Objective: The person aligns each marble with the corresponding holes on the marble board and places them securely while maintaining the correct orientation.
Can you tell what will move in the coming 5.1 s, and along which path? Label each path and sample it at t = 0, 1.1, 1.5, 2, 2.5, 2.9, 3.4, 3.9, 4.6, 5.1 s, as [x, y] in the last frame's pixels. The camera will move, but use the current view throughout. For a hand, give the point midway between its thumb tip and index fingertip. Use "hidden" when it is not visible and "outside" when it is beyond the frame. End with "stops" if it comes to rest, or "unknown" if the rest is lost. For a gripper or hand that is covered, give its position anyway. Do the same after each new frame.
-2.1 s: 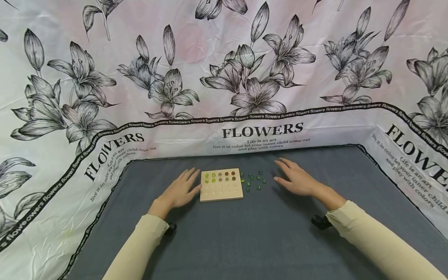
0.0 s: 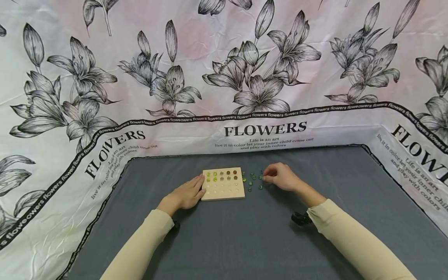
green glass marble: [261, 177] [230, 182] [217, 185] [209, 185] stops
right hand: [266, 177] [233, 181] [221, 184] [212, 184] [212, 183] [220, 186] [240, 184] [259, 178] [263, 184] [262, 187]

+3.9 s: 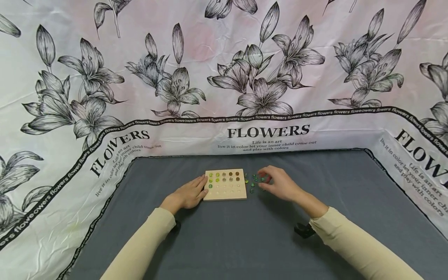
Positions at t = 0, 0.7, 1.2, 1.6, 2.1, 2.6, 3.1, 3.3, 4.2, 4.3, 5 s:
green glass marble: [263, 189] [263, 189] [263, 190] [263, 190] [259, 188] [252, 187] [243, 187] [239, 187] [224, 190] [222, 191] [211, 192]
right hand: [261, 179] [265, 186] [264, 189] [265, 189] [262, 188] [254, 187] [245, 188] [241, 188] [226, 192] [224, 192] [213, 192]

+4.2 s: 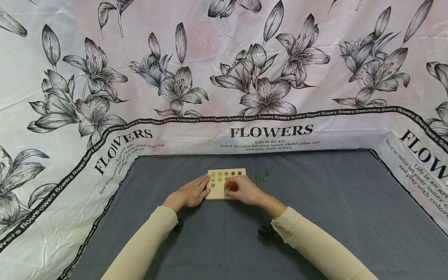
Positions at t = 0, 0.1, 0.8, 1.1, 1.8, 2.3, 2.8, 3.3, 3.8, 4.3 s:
green glass marble: [226, 190] [224, 191] [213, 192] stops
right hand: [228, 192] [226, 192] [215, 191] [215, 191] [226, 193] [244, 194] [260, 191] [270, 184] [273, 175] [270, 172]

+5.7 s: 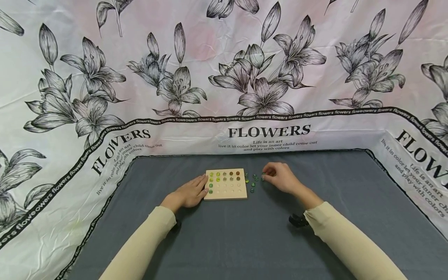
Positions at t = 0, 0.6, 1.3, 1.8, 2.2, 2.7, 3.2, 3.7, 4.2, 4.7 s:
dark green glass marble: [262, 176] [251, 180] [236, 184] [224, 185] [219, 184] stops
right hand: [265, 175] [253, 180] [238, 184] [226, 187] [222, 185] [221, 184] [224, 185] [237, 185] [252, 182] [263, 181]

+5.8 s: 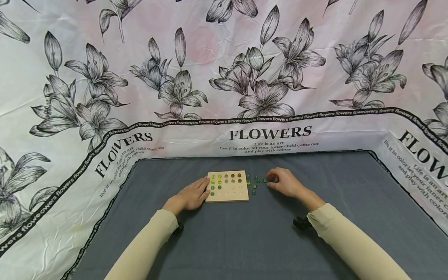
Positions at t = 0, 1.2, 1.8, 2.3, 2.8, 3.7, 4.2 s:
green glass marble: [265, 180] [264, 182] [264, 184] [260, 186] [253, 189] [237, 192] [228, 193]
right hand: [269, 180] [266, 182] [266, 183] [263, 186] [255, 189] [239, 193] [230, 195]

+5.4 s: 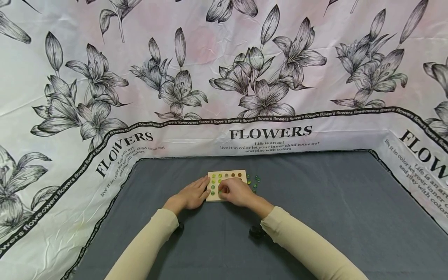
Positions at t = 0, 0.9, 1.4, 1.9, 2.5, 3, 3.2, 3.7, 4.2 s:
right hand: [222, 192] [235, 196] [249, 195] [258, 191] [264, 183] [263, 180] stops

